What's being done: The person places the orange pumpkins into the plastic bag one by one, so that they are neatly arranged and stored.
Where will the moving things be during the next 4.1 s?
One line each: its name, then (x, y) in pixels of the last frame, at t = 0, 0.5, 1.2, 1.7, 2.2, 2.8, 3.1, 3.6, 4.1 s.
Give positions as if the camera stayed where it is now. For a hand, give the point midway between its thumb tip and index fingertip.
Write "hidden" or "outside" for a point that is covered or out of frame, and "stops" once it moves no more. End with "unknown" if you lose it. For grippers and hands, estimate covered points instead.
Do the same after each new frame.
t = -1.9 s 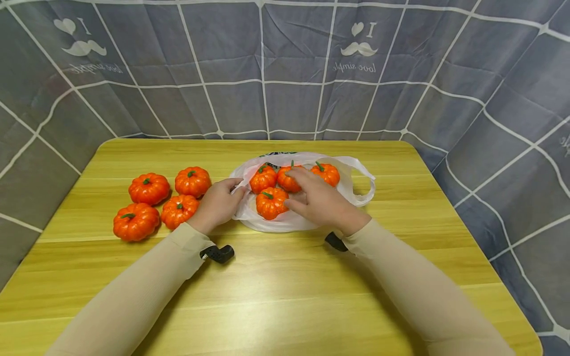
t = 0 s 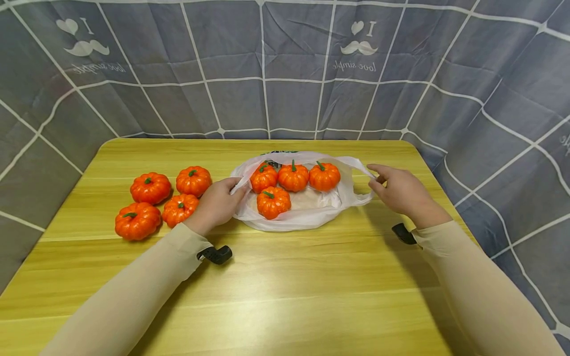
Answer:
small orange pumpkin: (181, 211) (181, 211) (185, 210) (186, 210) (211, 193) (285, 182) (311, 187) (306, 189) (299, 199)
left hand: (244, 183) (230, 184) (197, 206) (191, 209) (216, 192) (289, 179) (315, 184) (311, 187) (304, 199)

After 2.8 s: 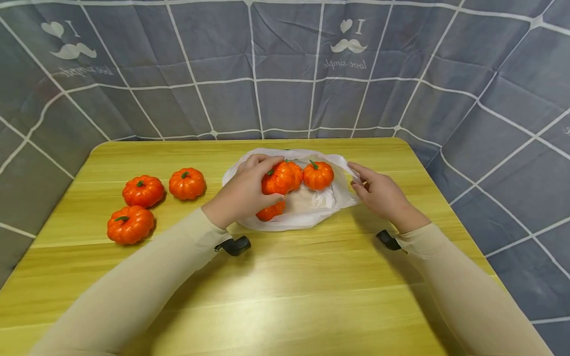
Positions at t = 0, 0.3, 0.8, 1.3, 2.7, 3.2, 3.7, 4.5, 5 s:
small orange pumpkin: (278, 181) (303, 185) (300, 187) (293, 198) (292, 188) stops
left hand: (281, 178) (308, 183) (304, 186) (298, 198) (248, 187) (162, 201) (144, 216) (138, 223) (141, 222)

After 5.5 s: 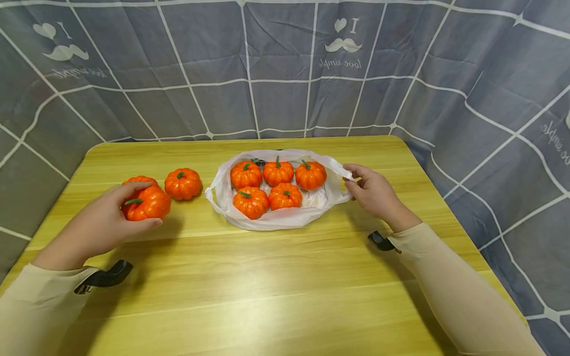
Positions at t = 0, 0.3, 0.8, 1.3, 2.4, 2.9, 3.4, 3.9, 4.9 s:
small orange pumpkin: (147, 204) (197, 185) (286, 173) (312, 179) (317, 196) stops
left hand: (156, 204) (203, 183) (287, 171) (313, 177) (320, 194) (317, 196) (315, 197) (314, 197) (259, 175)

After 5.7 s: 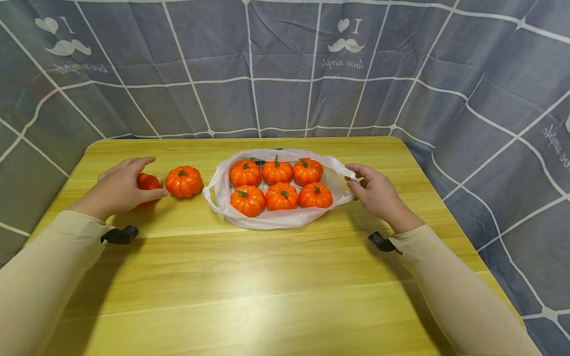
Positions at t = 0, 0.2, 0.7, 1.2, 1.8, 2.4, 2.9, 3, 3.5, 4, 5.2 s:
small orange pumpkin: (142, 188) (143, 188) (141, 188) (140, 189) (141, 189) (141, 189) (140, 185) (138, 179) (197, 158) (255, 167) (265, 176)
left hand: (159, 175) (150, 181) (144, 186) (145, 187) (144, 187) (144, 187) (142, 181) (141, 174) (199, 156) (255, 165) (266, 173)

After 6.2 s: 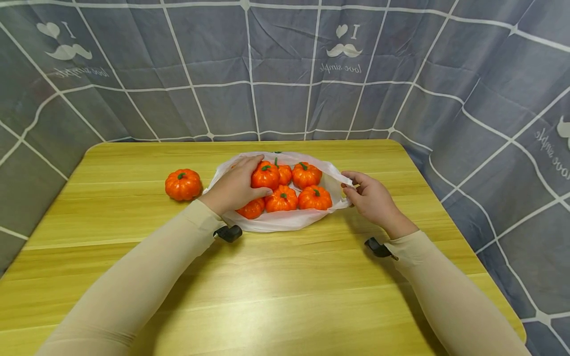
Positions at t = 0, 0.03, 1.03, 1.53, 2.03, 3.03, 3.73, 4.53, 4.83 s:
small orange pumpkin: (183, 185) (183, 185) (183, 185) (183, 184) (184, 184) (184, 184) (183, 169) (260, 158) (287, 162)
left hand: (265, 173) (265, 173) (208, 161) (183, 176) (185, 181) (184, 181) (184, 164) (261, 153) (289, 159)

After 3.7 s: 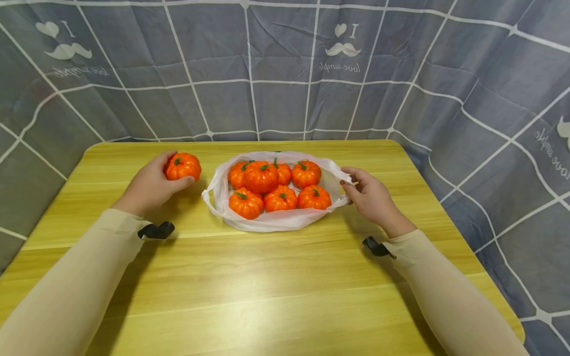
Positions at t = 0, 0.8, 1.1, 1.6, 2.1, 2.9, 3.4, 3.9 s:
small orange pumpkin: (183, 168) (259, 157) (286, 161) (301, 171) (301, 174) stops
left hand: (183, 163) (260, 152) (288, 158) (301, 169) stops

